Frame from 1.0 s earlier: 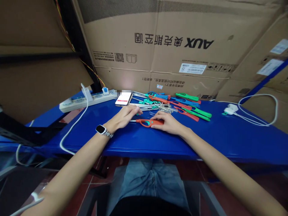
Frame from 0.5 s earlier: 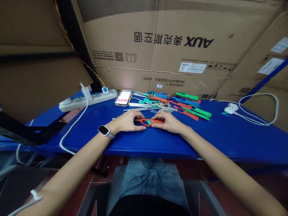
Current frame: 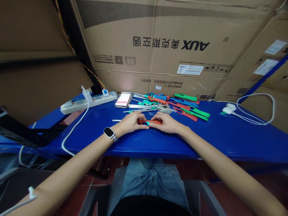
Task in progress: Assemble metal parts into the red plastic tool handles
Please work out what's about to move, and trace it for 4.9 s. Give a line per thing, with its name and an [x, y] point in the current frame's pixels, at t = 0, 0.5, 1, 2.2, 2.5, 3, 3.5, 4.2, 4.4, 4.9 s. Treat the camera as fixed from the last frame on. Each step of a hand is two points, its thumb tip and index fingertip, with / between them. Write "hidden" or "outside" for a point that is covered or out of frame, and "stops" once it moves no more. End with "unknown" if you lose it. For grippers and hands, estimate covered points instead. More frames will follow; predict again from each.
small screwdriver with clear purple handle: hidden hidden [153, 113] [153, 113] [158, 112] [153, 101] [157, 103] [164, 101] stops
small green plastic trigger: [148, 124] [149, 125] [146, 125] [142, 122] [142, 122] [139, 122] stops
left hand: [149, 128]/[145, 123] [147, 123]/[147, 122] [144, 123]/[145, 121] [142, 127]/[139, 126] [146, 126]/[145, 121] [145, 125]/[144, 121] [145, 115]/[144, 116] [153, 115]/[152, 112] [154, 113]/[153, 113] [154, 114]/[154, 114]
right hand: [150, 125]/[151, 122] [149, 128]/[154, 126] [154, 126]/[155, 126] [157, 114]/[155, 115] [156, 116]/[157, 114] [149, 102]/[154, 100] [152, 103]/[156, 101] [162, 98]/[168, 98] [163, 97]/[168, 98] [159, 99]/[161, 101]

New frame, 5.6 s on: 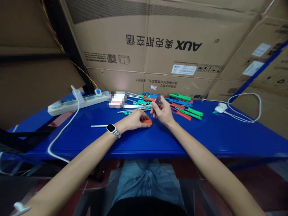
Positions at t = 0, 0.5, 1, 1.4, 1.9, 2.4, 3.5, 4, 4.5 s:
red lighter handle with metal tube: [140, 123] [141, 123] [140, 122] [134, 123] stops
left hand: [151, 126]/[150, 123] [151, 126]/[150, 123] [152, 126]/[148, 124] [155, 98]/[153, 95] [162, 98]/[156, 99] [158, 97]/[158, 99] [159, 98]/[156, 100] [160, 99]/[156, 99] [159, 99]/[156, 98]
right hand: [150, 102]/[154, 104] [150, 103]/[153, 106] [145, 106]/[151, 108] [146, 105]/[150, 108] [144, 107]/[149, 109] [151, 105]/[152, 107] [149, 105]/[156, 103] [149, 105]/[157, 104] [149, 105]/[155, 106]

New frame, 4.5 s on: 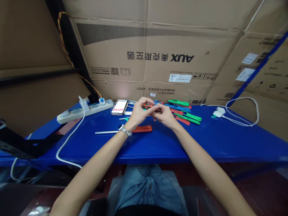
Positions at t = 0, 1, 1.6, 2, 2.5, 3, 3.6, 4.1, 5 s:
left hand: [158, 106]/[155, 105] [157, 105]/[155, 105] [158, 106]/[155, 106] [157, 105]/[156, 106] [154, 104]/[155, 105] [150, 131]/[148, 128] stops
right hand: [148, 112]/[154, 112] [148, 113]/[152, 113] [147, 112]/[154, 113] [150, 112]/[152, 112] [150, 112]/[152, 113] [148, 112]/[153, 106] [152, 107]/[154, 106] [153, 106]/[150, 108] [153, 108]/[151, 109]

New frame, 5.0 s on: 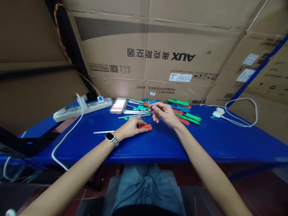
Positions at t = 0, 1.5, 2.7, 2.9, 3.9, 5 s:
red lighter handle with metal tube: [140, 127] [145, 125] [137, 109] [140, 114] [134, 110] [140, 114]
small screwdriver with clear purple handle: [152, 112] hidden [160, 127] stops
small green plastic collar: hidden hidden hidden hidden [156, 109] [147, 111]
left hand: [150, 130]/[149, 127] [148, 127]/[148, 122] [138, 113]/[138, 114] [141, 117]/[140, 118] [135, 112]/[133, 116] [141, 118]/[137, 120]
right hand: [153, 107]/[151, 109] [144, 115]/[147, 126] [148, 115]/[146, 113] [147, 113]/[147, 113] [155, 103]/[154, 105] [147, 110]/[150, 108]

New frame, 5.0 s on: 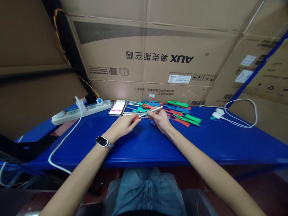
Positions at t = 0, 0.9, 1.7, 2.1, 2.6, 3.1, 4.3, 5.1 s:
red lighter handle with metal tube: [140, 117] [142, 118] [142, 121] [141, 124] [147, 117] [146, 118] [148, 103] [149, 105]
small green plastic collar: [147, 113] [144, 116] [145, 116] [145, 116] [151, 113] [149, 114] [144, 99] [142, 101]
left hand: [140, 121]/[137, 123] [141, 122]/[138, 124] [147, 121]/[143, 128] [146, 116]/[146, 124] [144, 124]/[142, 125] [144, 124]/[141, 126] [140, 113]/[140, 114] [143, 108]/[145, 104]
right hand: [147, 112]/[150, 111] [144, 114]/[147, 118] [143, 114]/[146, 118] [143, 111]/[145, 113] [151, 108]/[152, 110] [148, 111]/[150, 112] [152, 107]/[152, 102] [160, 107]/[155, 102]

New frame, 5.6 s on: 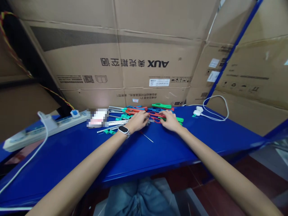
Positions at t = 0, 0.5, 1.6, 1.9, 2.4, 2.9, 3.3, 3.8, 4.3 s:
red handle half-shell, hollow side showing: [156, 116] [160, 115] [145, 123] [140, 134] [139, 140] stops
red handle half-shell cover: [160, 122] [160, 122] [155, 121] [154, 120] [158, 122] [163, 123] [163, 122] [162, 123] [158, 116]
left hand: [148, 119]/[150, 119] [151, 115]/[155, 114] [135, 122]/[138, 123] [130, 134]/[132, 135] [148, 120]/[149, 120] [156, 123]/[158, 120] [157, 122]/[160, 120] [157, 122]/[157, 121] [151, 111]/[150, 106]
right hand: [161, 120]/[158, 115] [164, 123]/[162, 118] [155, 122]/[155, 123] [154, 124]/[156, 124] [158, 124]/[157, 119] [161, 123]/[160, 120] [160, 125]/[164, 122] [159, 123]/[164, 124] [157, 116]/[158, 110]

